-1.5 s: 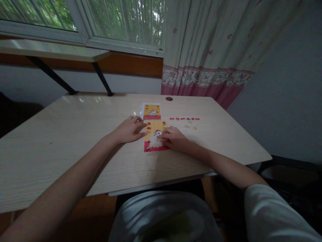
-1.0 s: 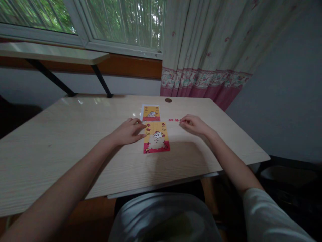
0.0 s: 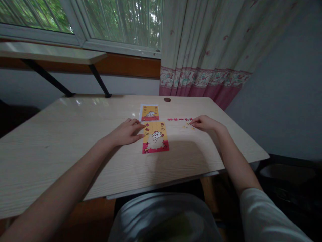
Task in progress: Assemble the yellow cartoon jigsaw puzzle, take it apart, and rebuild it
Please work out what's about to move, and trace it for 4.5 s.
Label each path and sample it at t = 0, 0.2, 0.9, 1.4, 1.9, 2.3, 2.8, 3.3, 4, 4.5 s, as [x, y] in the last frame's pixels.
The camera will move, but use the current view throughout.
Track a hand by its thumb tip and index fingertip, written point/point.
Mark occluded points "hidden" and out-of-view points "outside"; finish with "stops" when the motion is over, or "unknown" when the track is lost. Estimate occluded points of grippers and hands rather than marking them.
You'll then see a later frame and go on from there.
white and yellow puzzle piece: [188, 123] [188, 123] [188, 123] [188, 123] [187, 123] [170, 124] [154, 128] [154, 127] [155, 137] [154, 137]
left hand: [144, 136]/[145, 127] [143, 136]/[145, 127] [144, 136]/[145, 128] [144, 136]/[145, 128] [144, 136]/[145, 128] [146, 130]/[148, 128] [152, 130]/[151, 132] [152, 129]/[151, 131] [146, 131]/[145, 124] [149, 139]/[147, 124]
right hand: [193, 125]/[190, 126] [192, 124]/[190, 125] [190, 125]/[190, 125] [190, 125]/[190, 124] [188, 124]/[189, 124] [172, 124]/[172, 123] [156, 127]/[156, 125] [157, 128]/[157, 127] [156, 138]/[157, 139] [156, 139]/[156, 139]

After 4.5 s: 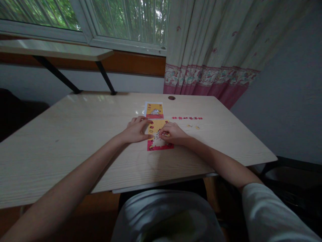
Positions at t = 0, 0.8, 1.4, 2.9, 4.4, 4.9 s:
yellow puzzle piece: [197, 127] [197, 127] [197, 127] [177, 124] [160, 126] [160, 128]
left hand: [152, 136]/[151, 122] [152, 136]/[152, 124] [149, 132]/[148, 123] [152, 127]/[152, 125] [157, 128]/[157, 130] [154, 130]/[157, 132]
right hand: [160, 137]/[160, 136] [162, 138]/[159, 138] [194, 123]/[195, 124] [178, 122]/[178, 120] [163, 129]/[162, 126] [163, 131]/[160, 128]

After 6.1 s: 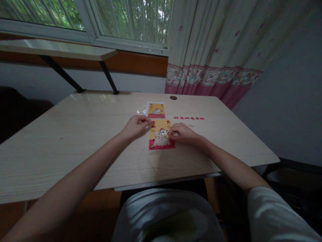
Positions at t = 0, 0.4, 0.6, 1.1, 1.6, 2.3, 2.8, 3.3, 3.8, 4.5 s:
yellow puzzle piece: [168, 135] [167, 135] [167, 135] [167, 135] [167, 135] [165, 135] [162, 134] [162, 125] [162, 123] [158, 134]
left hand: [150, 123]/[151, 124] [154, 124]/[155, 127] [154, 126]/[155, 128] [157, 136]/[166, 137] [157, 137]/[166, 137] [161, 139]/[162, 136] [160, 134]/[161, 135] [160, 127]/[158, 126] [157, 125]/[157, 126] [150, 133]/[158, 135]
right hand: [170, 137]/[170, 137] [169, 137]/[169, 137] [170, 136]/[169, 137] [172, 135]/[170, 135] [171, 136]/[170, 135] [167, 137]/[167, 138] [166, 134]/[165, 135] [163, 128]/[164, 125] [165, 127]/[165, 123] [159, 135]/[159, 132]

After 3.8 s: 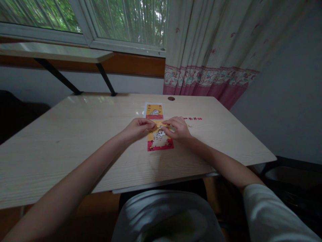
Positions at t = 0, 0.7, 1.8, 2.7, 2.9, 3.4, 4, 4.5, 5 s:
yellow puzzle piece: [160, 124] [156, 136] stops
yellow puzzle piece: [190, 126] [190, 126] hidden [190, 124] [187, 125] [167, 127] [162, 129] [169, 122] [167, 135]
left hand: [155, 127]/[155, 127] [148, 135]/[156, 137] [147, 134]/[155, 135] [149, 135]/[158, 136] [149, 133]/[157, 132] [159, 135]/[161, 134] [157, 130]/[158, 131] [152, 125]/[154, 124] [149, 134]/[159, 135]
right hand: [163, 128]/[163, 124] [157, 136]/[157, 133] [170, 128]/[167, 129] [190, 129]/[190, 128] [189, 128]/[186, 126] [167, 129]/[166, 126] [164, 129]/[164, 128] [175, 124]/[173, 123] [169, 136]/[169, 137]

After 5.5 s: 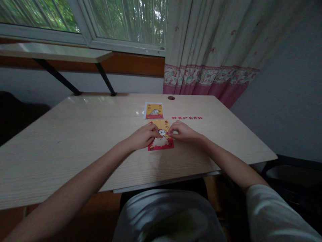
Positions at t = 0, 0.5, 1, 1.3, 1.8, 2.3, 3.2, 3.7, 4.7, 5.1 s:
left hand: [155, 136]/[163, 139] [156, 136]/[163, 138] [148, 132]/[153, 126] [149, 134]/[155, 130] [151, 136]/[158, 131] [151, 136]/[158, 132] [149, 145]/[153, 127] stops
right hand: [169, 136]/[169, 136] [168, 135]/[167, 135] [169, 131]/[165, 125] [168, 134]/[164, 126] [167, 134]/[163, 129] [167, 134]/[163, 128] [167, 133]/[162, 128] [183, 120]/[180, 117] [199, 125]/[198, 124] [198, 125]/[198, 124]

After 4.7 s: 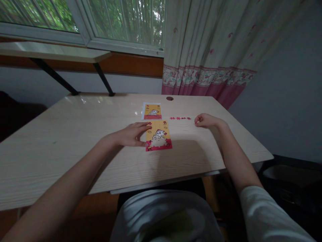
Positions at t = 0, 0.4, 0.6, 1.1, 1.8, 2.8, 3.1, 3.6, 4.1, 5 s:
red puzzle piece: [189, 118] [189, 118] [189, 118] [189, 118] [189, 118] [189, 118] [190, 119] [173, 121] [159, 133] [159, 130]
left hand: [147, 145]/[151, 128] [148, 145]/[151, 128] [148, 145]/[151, 128] [147, 145]/[151, 127] [147, 145]/[151, 127] [147, 145]/[151, 128] [147, 145]/[151, 128] [149, 134]/[153, 127] [157, 136]/[158, 137] [155, 131]/[156, 133]
right hand: [197, 125]/[197, 125] [196, 125]/[196, 124] [195, 125]/[195, 124] [203, 117]/[201, 117] [193, 118]/[194, 118] [189, 121]/[190, 120] [189, 121]/[190, 119] [174, 123]/[173, 121] [159, 134]/[161, 132] [162, 130]/[162, 128]

